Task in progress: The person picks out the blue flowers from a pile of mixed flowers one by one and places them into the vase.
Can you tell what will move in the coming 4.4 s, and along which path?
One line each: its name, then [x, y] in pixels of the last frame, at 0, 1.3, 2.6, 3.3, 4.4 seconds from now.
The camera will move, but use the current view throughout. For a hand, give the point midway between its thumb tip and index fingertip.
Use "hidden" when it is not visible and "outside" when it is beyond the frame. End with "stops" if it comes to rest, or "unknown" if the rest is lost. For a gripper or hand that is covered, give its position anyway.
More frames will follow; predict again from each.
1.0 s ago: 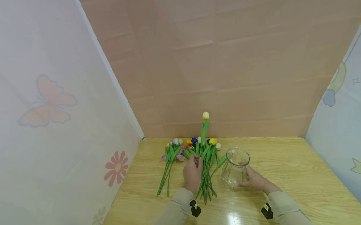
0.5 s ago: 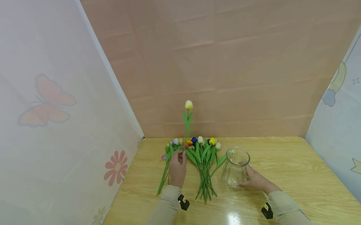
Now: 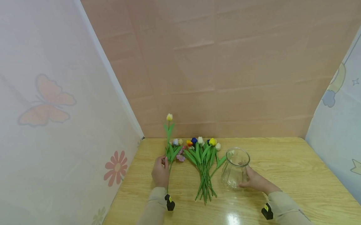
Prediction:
cream-yellow tulip: [168, 141] [164, 160] stops
orange-red tulip: [197, 161] [197, 161] [197, 161] [196, 160] [185, 141]
left hand: [168, 159] [163, 173] [207, 179] [206, 181] [187, 156]

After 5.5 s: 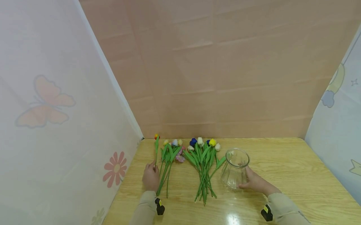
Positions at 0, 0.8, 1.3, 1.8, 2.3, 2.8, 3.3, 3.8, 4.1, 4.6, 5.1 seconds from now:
orange-red tulip: [156, 156] [159, 162] stops
bright yellow tulip: [206, 160] [206, 160] [206, 160] [206, 160] [206, 160] [206, 160] [207, 160] [205, 160] [204, 156] [192, 136] [169, 135]
left hand: [159, 166] [159, 175] [167, 170] [191, 169] [204, 179] [206, 184] [205, 183] [204, 175] [204, 170] [194, 156] [174, 155]

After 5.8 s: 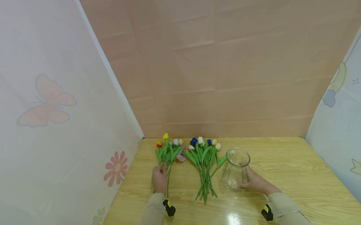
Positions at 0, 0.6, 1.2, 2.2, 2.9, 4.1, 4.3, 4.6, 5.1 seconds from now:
left hand: [166, 167] [169, 171] [168, 172] [196, 169] [209, 179] [208, 179] [208, 176] [207, 173] [208, 168]

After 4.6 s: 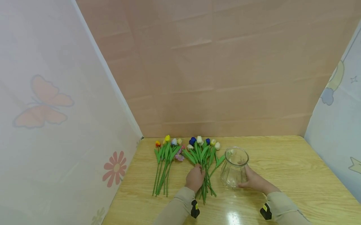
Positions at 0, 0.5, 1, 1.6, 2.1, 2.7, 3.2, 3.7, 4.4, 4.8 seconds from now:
cream-yellow tulip: [206, 158] [206, 154] [198, 135] [164, 138] [161, 154] [161, 156] stops
left hand: [206, 172] [207, 168] [196, 152] [166, 153] [162, 165] [165, 171] [167, 169] [182, 166] [209, 174] [210, 181]

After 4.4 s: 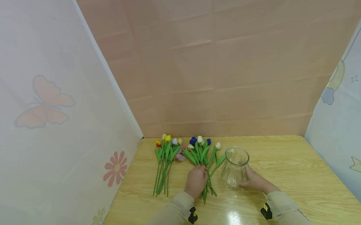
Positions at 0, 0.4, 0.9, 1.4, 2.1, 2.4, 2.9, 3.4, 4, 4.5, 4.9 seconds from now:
white tulip: [201, 158] [201, 158] [201, 158] [202, 158] [202, 157] [207, 156] [202, 148] [180, 138] [178, 151] [178, 155] [177, 155]
left hand: [209, 174] [211, 180] [210, 183] [209, 182] [209, 174] [209, 171] [203, 163] [183, 151] [180, 162] [179, 166] [176, 169]

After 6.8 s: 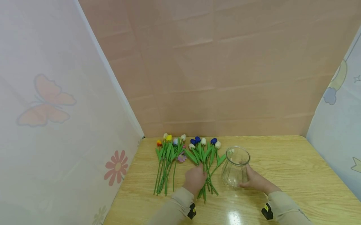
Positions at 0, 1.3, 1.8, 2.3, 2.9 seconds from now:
pink tulip: [195, 162] [194, 162] [194, 161] [190, 162] [183, 141]
left hand: [207, 172] [209, 184] [199, 172] [195, 166] [187, 153]

